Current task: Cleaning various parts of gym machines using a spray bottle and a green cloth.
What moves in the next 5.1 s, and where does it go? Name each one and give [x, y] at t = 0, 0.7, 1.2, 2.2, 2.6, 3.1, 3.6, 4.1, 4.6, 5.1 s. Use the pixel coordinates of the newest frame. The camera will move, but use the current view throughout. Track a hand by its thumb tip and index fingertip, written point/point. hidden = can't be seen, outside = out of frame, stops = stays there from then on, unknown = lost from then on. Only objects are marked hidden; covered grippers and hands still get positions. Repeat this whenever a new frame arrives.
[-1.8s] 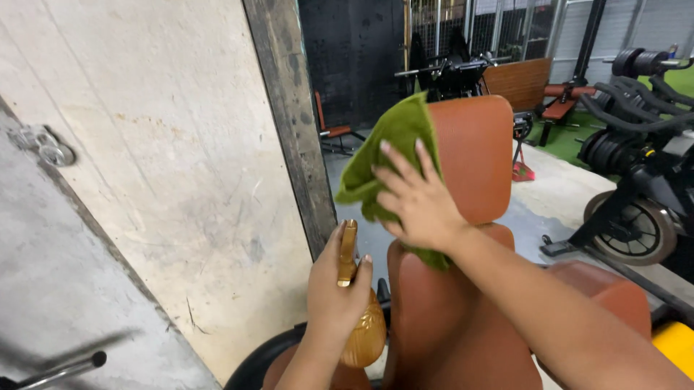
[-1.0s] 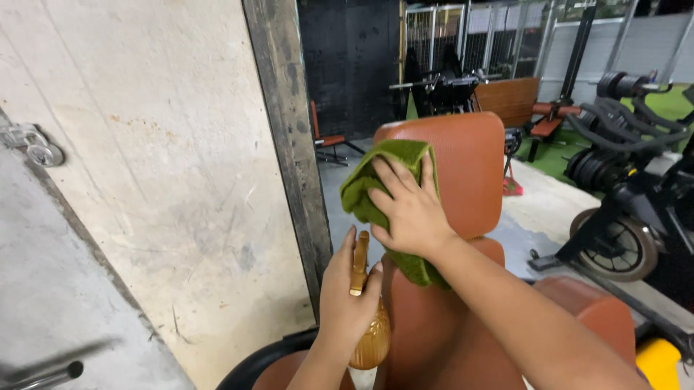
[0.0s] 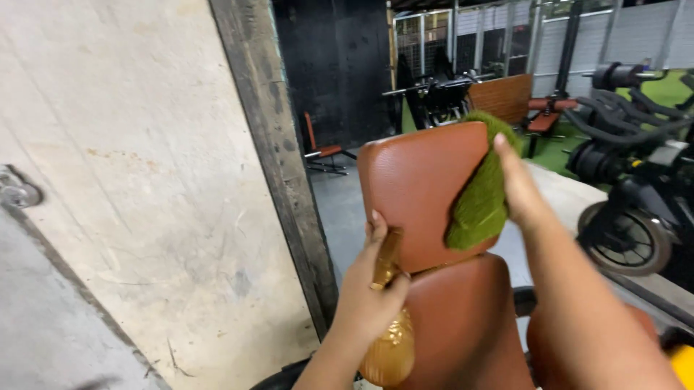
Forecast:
green cloth: [483, 190] [409, 293] [463, 273] [376, 289] [384, 319] [378, 288] [479, 366] [450, 255] [501, 371] [471, 242]
gold spray bottle: [389, 325] [372, 331] [373, 377] outside [364, 384] outside outside outside outside outside
left hand: [401, 274]/[372, 209] [371, 284]/[353, 232] [371, 344]/[360, 309] [370, 353]/[358, 316] [356, 355]/[338, 305] [365, 382]/[347, 315] [384, 386]/[391, 357] [388, 380]/[395, 347] [393, 376]/[397, 345] [396, 373]/[401, 342]
right hand: [501, 137]/[473, 141] [389, 335]/[389, 299] [466, 256]/[499, 250] [362, 315]/[370, 285] [386, 359]/[379, 330] [385, 310]/[376, 282] [463, 369]/[474, 350] [439, 267]/[464, 251] [521, 351]/[531, 354] [466, 231]/[504, 228]

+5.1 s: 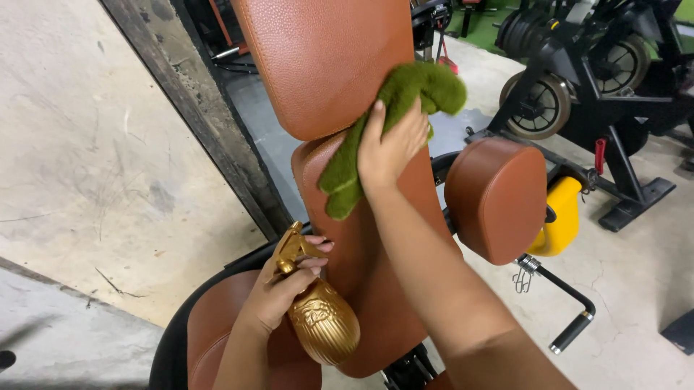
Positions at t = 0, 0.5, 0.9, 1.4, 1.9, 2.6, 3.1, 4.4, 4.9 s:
green cloth: [385, 119] [426, 225] [408, 133] [339, 201] [355, 207] [320, 210] [301, 191] [415, 228] [403, 193]
gold spray bottle: [317, 303] [315, 299] [322, 300] [311, 298] [310, 295] [308, 304] [308, 299] [343, 361] [361, 336]
left hand: [313, 270]/[319, 239] [310, 261]/[310, 237] [316, 263]/[314, 236] [304, 269]/[307, 239] [305, 265]/[299, 238] [304, 272]/[293, 235] [303, 269]/[292, 243] [359, 313]/[343, 301] [377, 313]/[371, 290]
right hand: [378, 107]/[419, 97] [443, 187]/[449, 198] [417, 110]/[443, 86] [365, 219]/[334, 192] [366, 250]/[340, 221] [313, 264]/[299, 233] [300, 226]/[281, 196] [423, 231]/[429, 210] [382, 223]/[409, 187]

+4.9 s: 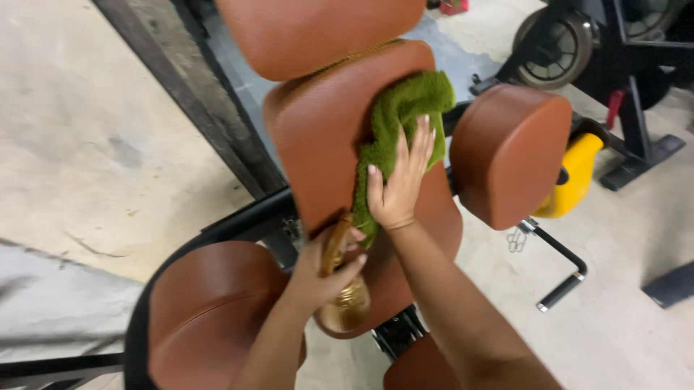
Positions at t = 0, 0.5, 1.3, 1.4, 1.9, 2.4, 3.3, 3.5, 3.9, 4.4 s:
green cloth: [396, 130] [429, 267] [437, 253] [445, 268] [436, 265] [408, 285] [356, 278] [359, 265] [333, 160] [362, 300]
gold spray bottle: [343, 282] [335, 285] [346, 286] [348, 289] [355, 295] [359, 312] [349, 344] [333, 344] [307, 347] [313, 358]
left hand: [361, 259]/[355, 236] [346, 255]/[353, 245] [356, 259]/[360, 249] [358, 264]/[361, 252] [365, 267]/[369, 254] [368, 283]/[365, 270] [363, 321]/[357, 300] [344, 318]/[337, 298] [322, 315]/[314, 301] [331, 338]/[323, 321]
right hand: [371, 164]/[402, 123] [441, 249]/[459, 245] [433, 245]/[459, 236] [452, 253]/[473, 249] [448, 248]/[466, 242] [384, 285]/[410, 277] [348, 305]/[348, 283] [343, 296]/[344, 276] [311, 203]/[313, 161] [347, 337]/[331, 308]

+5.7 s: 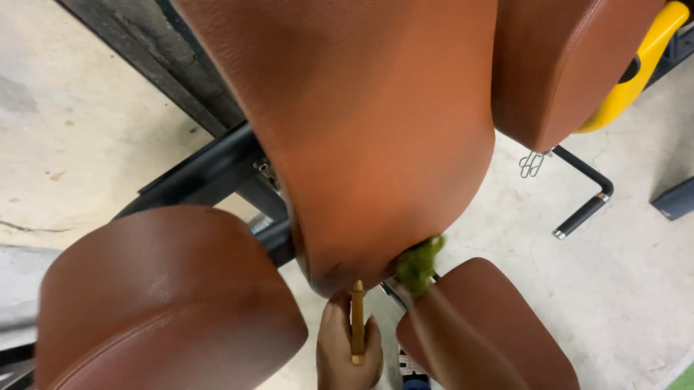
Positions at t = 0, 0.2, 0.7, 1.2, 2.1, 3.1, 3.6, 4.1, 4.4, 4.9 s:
green cloth: [418, 265] [382, 286] [336, 266] [180, 320] [217, 309] [206, 265] [32, 306] [5, 338] [69, 329] [86, 335]
gold spray bottle: [359, 330] [346, 356] outside outside outside outside outside outside outside outside
left hand: [368, 322]/[353, 286] [357, 343]/[336, 304] outside outside outside outside outside outside outside outside
right hand: [461, 148]/[449, 146] [442, 158]/[429, 158] [358, 206]/[341, 207] [171, 302]/[176, 247] [165, 288]/[159, 242] [145, 231]/[173, 198] outside/[14, 262] outside/[48, 348] outside/[29, 217] [6, 333]/outside

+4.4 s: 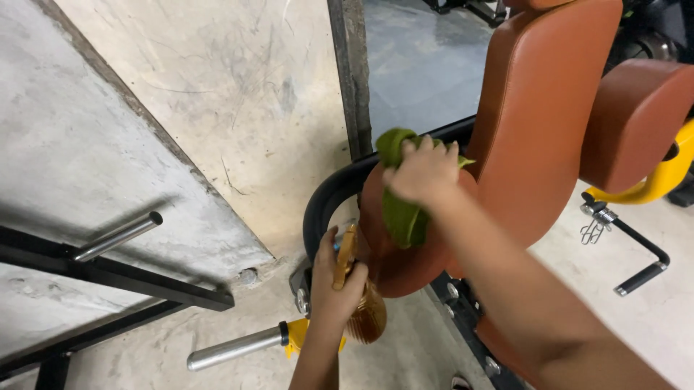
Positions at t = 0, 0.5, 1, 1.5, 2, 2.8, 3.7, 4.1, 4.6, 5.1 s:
green cloth: [407, 186] [404, 194] [450, 181] [414, 185] [465, 199] [393, 189] [384, 221] [385, 257] [419, 272] [447, 255]
gold spray bottle: [359, 292] [371, 285] [393, 265] [399, 262] [392, 270] [370, 279] [350, 314] [357, 318] [369, 314] [368, 317]
left hand: [357, 261]/[332, 226] [364, 250]/[337, 217] [387, 239]/[363, 196] [394, 237]/[354, 191] [386, 245]/[350, 199] [362, 252]/[337, 215] [349, 295]/[324, 253] [360, 303]/[338, 258] [374, 300]/[349, 248] [374, 299]/[354, 247]
right hand: [385, 169]/[404, 139] [388, 180]/[375, 158] [465, 154]/[445, 165] [405, 173]/[401, 147] [423, 153]/[408, 147] [377, 223]/[379, 179] [368, 247]/[357, 216] [389, 263]/[385, 251] [414, 263]/[421, 248] [461, 209]/[439, 197]

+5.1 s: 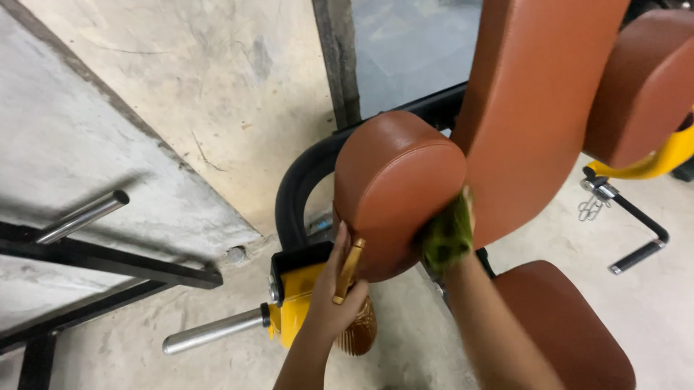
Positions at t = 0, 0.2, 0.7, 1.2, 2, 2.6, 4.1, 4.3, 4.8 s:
green cloth: [447, 235] [440, 172] [402, 160] [367, 170] [429, 185] [417, 175] [635, 346] [599, 352] [604, 340]
gold spray bottle: [355, 303] [357, 303] [353, 312] [355, 308] [372, 294] [421, 277] [528, 310] [518, 313] [537, 305]
left hand: [362, 283]/[342, 224] [360, 280]/[339, 223] [359, 285]/[339, 224] [360, 278]/[343, 224] [369, 269]/[320, 223] [411, 259]/[344, 210] [531, 300]/[512, 244] [526, 301]/[511, 266] [543, 303]/[545, 282]
right hand: [466, 184]/[441, 170] [448, 151]/[473, 148] [399, 168]/[414, 136] [355, 188]/[357, 158] [448, 154]/[422, 162] [423, 170]/[419, 134] [639, 346]/[652, 332] [594, 371]/[615, 348] [591, 362]/[614, 341]

